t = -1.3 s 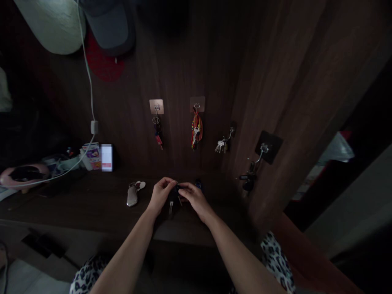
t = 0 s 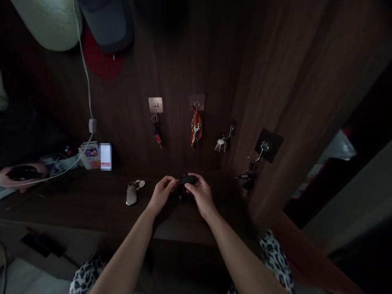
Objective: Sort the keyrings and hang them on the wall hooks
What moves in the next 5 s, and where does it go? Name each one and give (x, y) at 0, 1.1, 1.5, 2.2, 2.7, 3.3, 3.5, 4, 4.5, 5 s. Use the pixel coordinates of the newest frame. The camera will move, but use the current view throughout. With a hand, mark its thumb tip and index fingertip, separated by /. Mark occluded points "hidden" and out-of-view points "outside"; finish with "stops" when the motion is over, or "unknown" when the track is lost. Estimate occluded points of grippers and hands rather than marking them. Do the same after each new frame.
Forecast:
keyring with black car fob: (186, 183) (190, 183) (191, 183) (190, 184) (190, 183) (190, 183) (190, 183) (182, 183) (177, 187) (173, 189)
left hand: (176, 181)/(177, 184) (183, 188)/(182, 191) (184, 190)/(183, 192) (184, 190)/(183, 192) (183, 189)/(183, 192) (183, 188)/(183, 191) (184, 189)/(183, 191) (179, 185)/(177, 184) (178, 184)/(175, 183) (179, 186)/(174, 182)
right hand: (187, 184)/(189, 175) (194, 179)/(190, 178) (194, 180)/(190, 178) (194, 180)/(190, 179) (195, 179)/(190, 177) (193, 181)/(191, 176) (192, 181)/(191, 176) (184, 189)/(182, 184) (183, 190)/(181, 182) (185, 191)/(178, 184)

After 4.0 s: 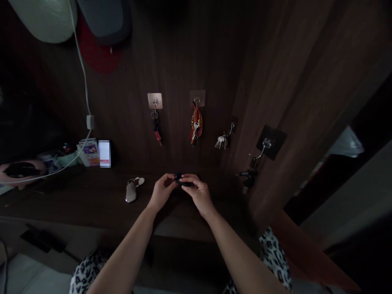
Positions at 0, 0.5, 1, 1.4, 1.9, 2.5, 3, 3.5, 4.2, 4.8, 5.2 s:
keyring with black car fob: (182, 180) (177, 184) (173, 187) (171, 186) (177, 185) (185, 180) (181, 187) (173, 193) (186, 185) (205, 177) (219, 166)
right hand: (183, 186)/(182, 181) (182, 187)/(180, 180) (184, 188)/(178, 182) (183, 189)/(177, 184) (178, 191)/(176, 180) (193, 177)/(188, 174) (190, 179)/(189, 177) (178, 188)/(178, 189) (192, 177)/(190, 179) (213, 171)/(213, 171) (230, 163)/(230, 162)

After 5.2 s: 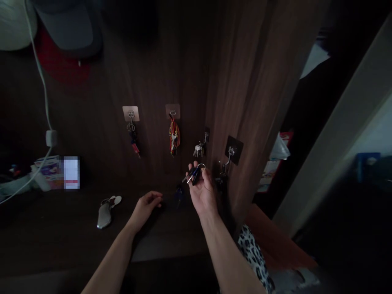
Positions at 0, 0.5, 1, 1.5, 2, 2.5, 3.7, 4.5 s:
keyring with black car fob: (195, 174) (208, 172) (215, 176) stops
keyring with blue key: (179, 194) (179, 194) (179, 194) (179, 194) (179, 194) (176, 198) (161, 207) (163, 206)
right hand: (204, 171)/(204, 170) (216, 166)/(216, 162) (223, 173)/(220, 166) (206, 181)/(207, 177) (186, 180)/(187, 177) (177, 190)/(179, 193) (163, 194)/(164, 199) (162, 196)/(159, 198)

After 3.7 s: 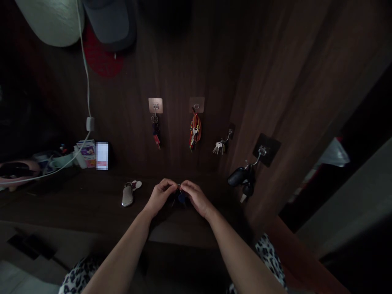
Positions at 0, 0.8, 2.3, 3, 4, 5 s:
keyring with blue key: (181, 198) (182, 197) (201, 182) (220, 171) (233, 168) (235, 175)
right hand: (182, 186)/(182, 191) (180, 188)/(177, 189) (205, 175)/(201, 174) (231, 166)/(225, 163) (248, 166)/(245, 160) (205, 175)/(206, 174)

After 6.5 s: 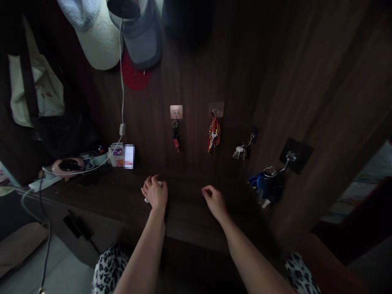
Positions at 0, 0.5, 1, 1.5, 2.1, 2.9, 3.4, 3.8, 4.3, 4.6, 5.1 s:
keyring with silver-grey fob: (149, 195) (183, 192) (193, 205) (198, 202) (199, 198) (203, 205) (215, 197) (225, 190) (240, 179) (239, 178) (241, 184)
left hand: (162, 182)/(158, 176) (177, 185)/(181, 183) (189, 190)/(193, 190) (195, 192)/(197, 190) (193, 187)/(194, 187) (192, 184)/(193, 184) (192, 190)/(194, 191) stops
right hand: (204, 190)/(201, 192) (204, 191)/(201, 191) (199, 197)/(197, 197) (199, 190)/(199, 193) (201, 187)/(195, 191) (199, 186)/(194, 190) (217, 179)/(211, 179) (235, 174)/(226, 172) (262, 166)/(257, 161) (263, 171)/(262, 165) (262, 179)/(257, 169)

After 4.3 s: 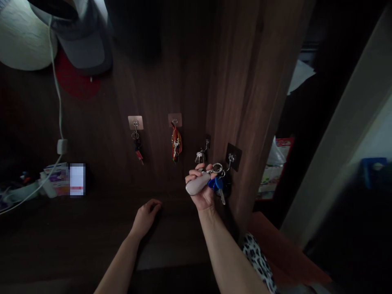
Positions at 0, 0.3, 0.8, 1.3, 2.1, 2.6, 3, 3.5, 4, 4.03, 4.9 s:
keyring with silver-grey fob: (198, 184) (197, 184) (200, 188) (207, 189) stops
left hand: (160, 204)/(162, 205) (160, 204)/(162, 206) (160, 205)/(162, 206) (160, 205)/(162, 206) (158, 205)/(161, 205) (154, 199)/(158, 203) (150, 195)/(153, 207) (143, 192)/(143, 208) (139, 192)/(142, 202) (138, 192)/(141, 202) (141, 199)/(139, 182)
right hand: (213, 169)/(209, 165) (214, 173)/(213, 168) (214, 180)/(210, 172) (207, 183)/(203, 176) (180, 188)/(182, 189) (169, 194)/(171, 198) (169, 194)/(171, 199) (171, 193)/(173, 199) (178, 192)/(180, 198) (178, 192)/(181, 198) (180, 194)/(181, 178)

